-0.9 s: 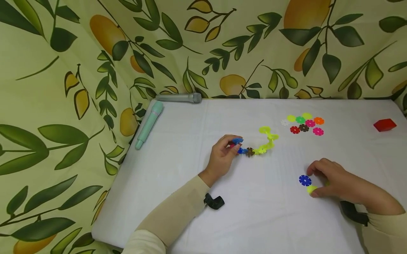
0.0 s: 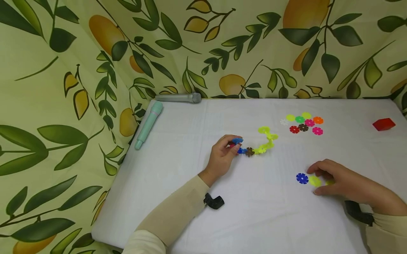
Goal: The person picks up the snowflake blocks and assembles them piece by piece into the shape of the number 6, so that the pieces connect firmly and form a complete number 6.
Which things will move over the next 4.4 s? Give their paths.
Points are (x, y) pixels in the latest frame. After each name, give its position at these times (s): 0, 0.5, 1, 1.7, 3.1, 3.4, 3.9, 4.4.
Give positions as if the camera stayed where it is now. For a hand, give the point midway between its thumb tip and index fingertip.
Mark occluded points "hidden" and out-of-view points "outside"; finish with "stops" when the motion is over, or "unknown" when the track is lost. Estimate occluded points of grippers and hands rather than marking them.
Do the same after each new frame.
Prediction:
yellow snowflake block: (315, 181) (319, 182) (315, 174) (263, 166) (252, 143) (251, 142) stops
right hand: (316, 184) (322, 183) (317, 178) (270, 169) (259, 146) (258, 145) (259, 142) (257, 144)

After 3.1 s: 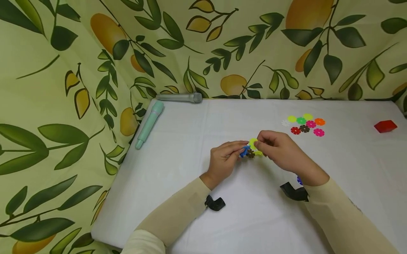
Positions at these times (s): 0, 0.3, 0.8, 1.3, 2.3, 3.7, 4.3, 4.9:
yellow snowflake block: (254, 144) (253, 143) (253, 139) (251, 141) (241, 139) stops
yellow snowflake block: (335, 189) (335, 189) (335, 189) (335, 189) (335, 189) (352, 201) (351, 199) (298, 185)
left hand: (248, 148) (247, 147) (244, 145) (243, 146) (245, 141) stops
right hand: (260, 147) (259, 146) (260, 142) (258, 145) (333, 160) (362, 199) (357, 199) (303, 185)

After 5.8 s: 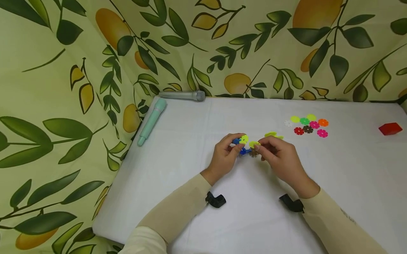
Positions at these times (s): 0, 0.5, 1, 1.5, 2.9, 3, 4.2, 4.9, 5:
yellow snowflake block: (244, 139) (246, 142) (248, 144) (249, 146) (241, 138) stops
yellow snowflake block: (254, 145) (254, 142) (255, 143) (256, 146) (246, 135) stops
dark blue snowflake block: (305, 181) (305, 181) (305, 181) (305, 181) (305, 180) (307, 181) (254, 148) (256, 137) (255, 137)
right hand: (259, 149) (261, 146) (262, 148) (261, 148) (309, 183) (310, 183) (260, 152) (263, 138) (262, 139)

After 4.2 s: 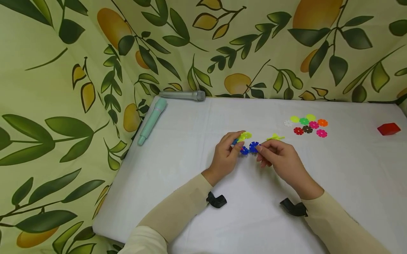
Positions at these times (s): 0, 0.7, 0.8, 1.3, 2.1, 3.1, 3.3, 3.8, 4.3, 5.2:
chain of linked snowflake blocks: (249, 146) (252, 147) (253, 147) (254, 149) (255, 151) (257, 153) (257, 153) (257, 153) (258, 153) (251, 156)
dark blue snowflake block: (254, 147) (256, 136) (256, 136) (256, 137) (255, 138) (255, 138) (255, 138) (256, 139) (256, 140) (251, 139)
right hand: (261, 151) (263, 138) (262, 138) (261, 138) (261, 139) (273, 136) (271, 138) (271, 138) (271, 137) (296, 125)

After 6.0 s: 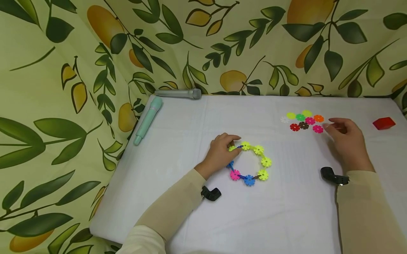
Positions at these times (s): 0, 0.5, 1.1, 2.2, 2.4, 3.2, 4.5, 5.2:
pink snowflake block: (318, 129) (318, 129) (317, 131) (255, 151) stops
left hand: (244, 145) (245, 150) (247, 152) (249, 154) stops
right hand: (333, 120) (323, 129) (326, 131) (262, 153) (262, 153) (260, 154) (305, 118) (299, 129)

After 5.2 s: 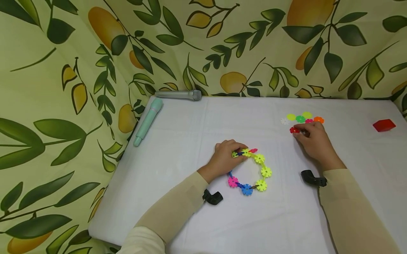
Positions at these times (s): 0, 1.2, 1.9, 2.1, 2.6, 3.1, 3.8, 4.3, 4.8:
yellow snowflake block: (235, 154) hidden hidden hidden hidden hidden hidden (231, 161) (235, 169)
dark blue snowflake block: (240, 153) hidden hidden hidden hidden hidden hidden hidden (237, 162)
red snowflake block: (294, 131) (294, 143) (264, 146) (262, 147) (261, 145) (259, 146) (250, 140) (246, 141) (244, 146)
left hand: (251, 154) (255, 149) (256, 150) (254, 149) (254, 149) (254, 148) (248, 141) (246, 143) (244, 144)
right hand: (299, 131) (298, 143) (270, 147) (268, 147) (266, 146) (264, 147) (283, 129) (319, 121) (313, 130)

